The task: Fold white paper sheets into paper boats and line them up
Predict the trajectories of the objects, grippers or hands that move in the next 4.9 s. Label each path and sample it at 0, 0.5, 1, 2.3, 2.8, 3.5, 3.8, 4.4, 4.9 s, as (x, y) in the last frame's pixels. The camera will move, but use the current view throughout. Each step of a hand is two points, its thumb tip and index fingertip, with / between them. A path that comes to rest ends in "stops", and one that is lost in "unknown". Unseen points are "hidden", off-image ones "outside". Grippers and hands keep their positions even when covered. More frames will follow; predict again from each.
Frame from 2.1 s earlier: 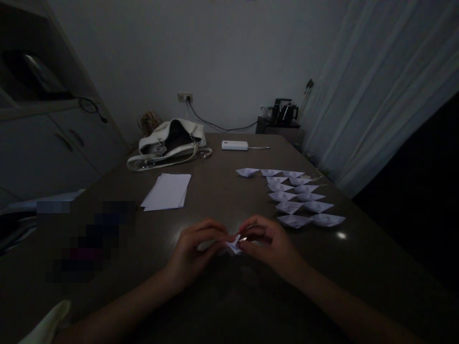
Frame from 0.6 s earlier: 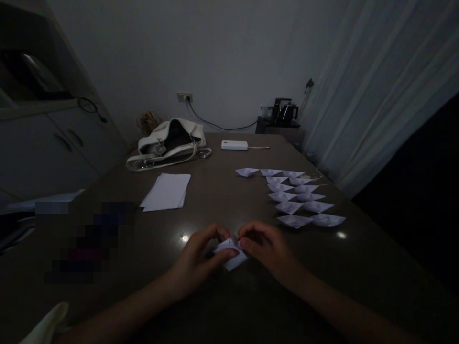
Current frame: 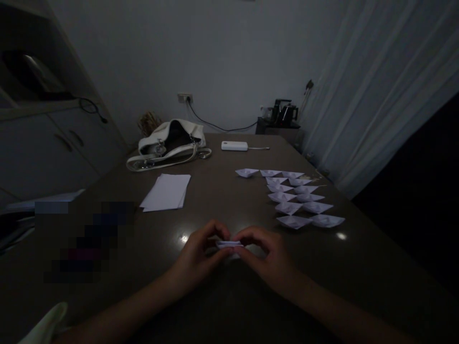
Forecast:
white folded paper boat: (229, 247) (236, 242) (236, 236) (229, 249) (237, 242) (233, 255) stops
left hand: (234, 246)/(232, 241) (231, 234)/(233, 245) (231, 231)/(234, 243) (232, 234)/(226, 244) (223, 243)/(229, 244) (223, 257)/(224, 262) (221, 256)/(224, 260) (223, 242)/(218, 247) (222, 243)/(217, 246)
right hand: (235, 248)/(233, 241) (239, 236)/(241, 230) (236, 235)/(240, 243) (231, 266)/(235, 271) (238, 257)/(234, 235) (243, 260)/(243, 257) (241, 262)/(240, 260) (242, 245)/(240, 247) (242, 243)/(234, 244)

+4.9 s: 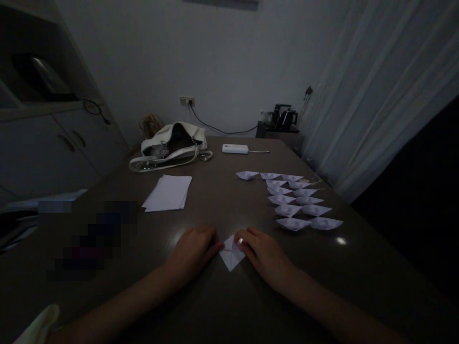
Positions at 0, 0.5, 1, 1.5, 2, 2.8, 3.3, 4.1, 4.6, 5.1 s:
left hand: (222, 244)/(217, 247) (220, 243)/(215, 245) (225, 253)/(225, 250) (222, 263)/(227, 264) (225, 253)/(226, 254) (228, 256)/(226, 262) (224, 254)/(223, 255) (225, 258)/(227, 258) (229, 249)/(227, 266) (235, 250)/(228, 268)
right hand: (242, 244)/(233, 245) (244, 255)/(237, 252) (250, 255)/(241, 253) (245, 261)/(242, 267) (242, 256)/(240, 250) (237, 255)/(239, 260) (236, 254)/(237, 251) (236, 269)/(233, 255) (236, 240)/(245, 259) (242, 235)/(256, 257)

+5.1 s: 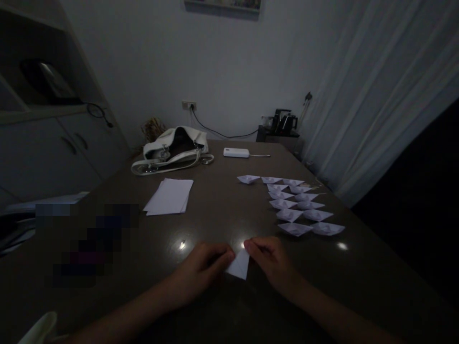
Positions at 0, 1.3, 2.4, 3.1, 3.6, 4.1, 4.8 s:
white folded paper boat: (240, 264) (235, 250) (234, 249) (234, 255) (235, 254) (235, 254) (236, 260)
left hand: (238, 255)/(230, 273) (239, 257)/(237, 248) (236, 248)/(240, 237) (241, 258)/(233, 237) (241, 263)/(236, 270) (238, 261)/(235, 269) (240, 258)/(239, 256)
right hand: (245, 239)/(258, 262) (237, 250)/(241, 249) (244, 250)/(236, 246) (236, 249)/(235, 247) (238, 250)/(237, 252) (236, 251)/(237, 254) (236, 250)/(238, 257)

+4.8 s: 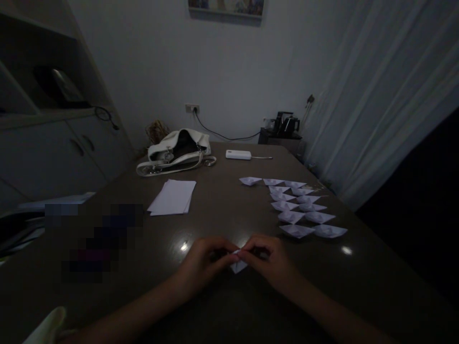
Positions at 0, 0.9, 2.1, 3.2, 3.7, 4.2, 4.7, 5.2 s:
white folded paper boat: (238, 261) (223, 228) (237, 253) (237, 250) (230, 257) (231, 257) (236, 251) (236, 248)
left hand: (241, 258)/(240, 256) (214, 221)/(212, 225) (238, 253)/(237, 251) (238, 258)/(237, 247) (230, 251)/(230, 247) (227, 253)/(229, 255) (234, 254)/(237, 246) (233, 253)/(239, 247)
right hand: (238, 251)/(240, 257) (256, 232)/(255, 235) (242, 258)/(241, 251) (239, 250)/(237, 243) (237, 250)/(231, 250) (232, 259)/(237, 260) (241, 241)/(242, 248) (243, 246)/(244, 253)

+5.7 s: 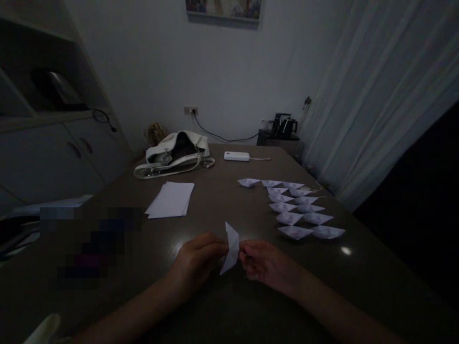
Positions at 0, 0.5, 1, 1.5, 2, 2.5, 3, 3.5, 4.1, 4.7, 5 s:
white folded paper boat: (231, 248) (237, 231) (244, 189) (259, 187) (253, 190) stops
left hand: (222, 251)/(231, 254) (239, 240)/(243, 229) (243, 195)/(243, 194) (255, 188)/(255, 190) (244, 183)/(241, 183) (186, 211)/(171, 201) (181, 209)/(169, 203) (184, 212)/(170, 205) (181, 202)/(165, 194) (181, 205)/(167, 202) (177, 199)/(168, 203)
right hand: (244, 249)/(244, 256) (252, 227)/(248, 236) (260, 222)/(251, 222) (249, 231)/(243, 241) (249, 234)/(245, 245) (238, 249)/(237, 261) (237, 251)/(236, 264) (235, 253)/(235, 266) stops

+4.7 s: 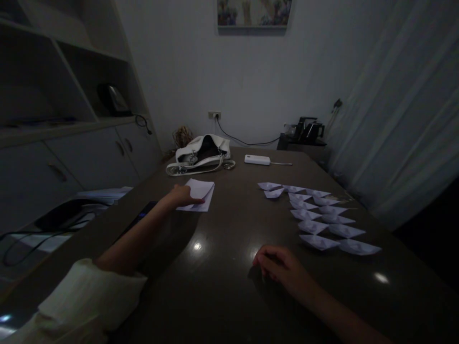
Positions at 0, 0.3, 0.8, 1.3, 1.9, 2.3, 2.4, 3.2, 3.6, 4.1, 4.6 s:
white paper sheet: (199, 189) (200, 188) (199, 176) (211, 197) (205, 195) (204, 184) (204, 183) (214, 181) (256, 219) (253, 219) (251, 242)
stack of white paper sheets: (198, 198) (197, 198) (200, 196) (194, 195) (192, 193) (190, 193) (190, 193) (193, 195) stops
left hand: (203, 201)/(191, 198) (200, 196)/(192, 199) (191, 180)/(189, 185) (208, 205)/(205, 202) (214, 210)/(206, 205) (204, 196)/(201, 196) (203, 195)/(201, 195) (213, 200)/(217, 198) (269, 274)/(277, 244) (235, 222)/(234, 229) (231, 220)/(238, 223)
right hand: (254, 254)/(255, 267) (254, 255)/(254, 268) (255, 253)/(251, 259) (255, 256)/(251, 262) (255, 257)/(251, 262) (255, 259)/(251, 263) (255, 258)/(250, 263) (259, 246)/(252, 240) (265, 230)/(262, 224) (265, 227)/(259, 225) (268, 233)/(260, 233)

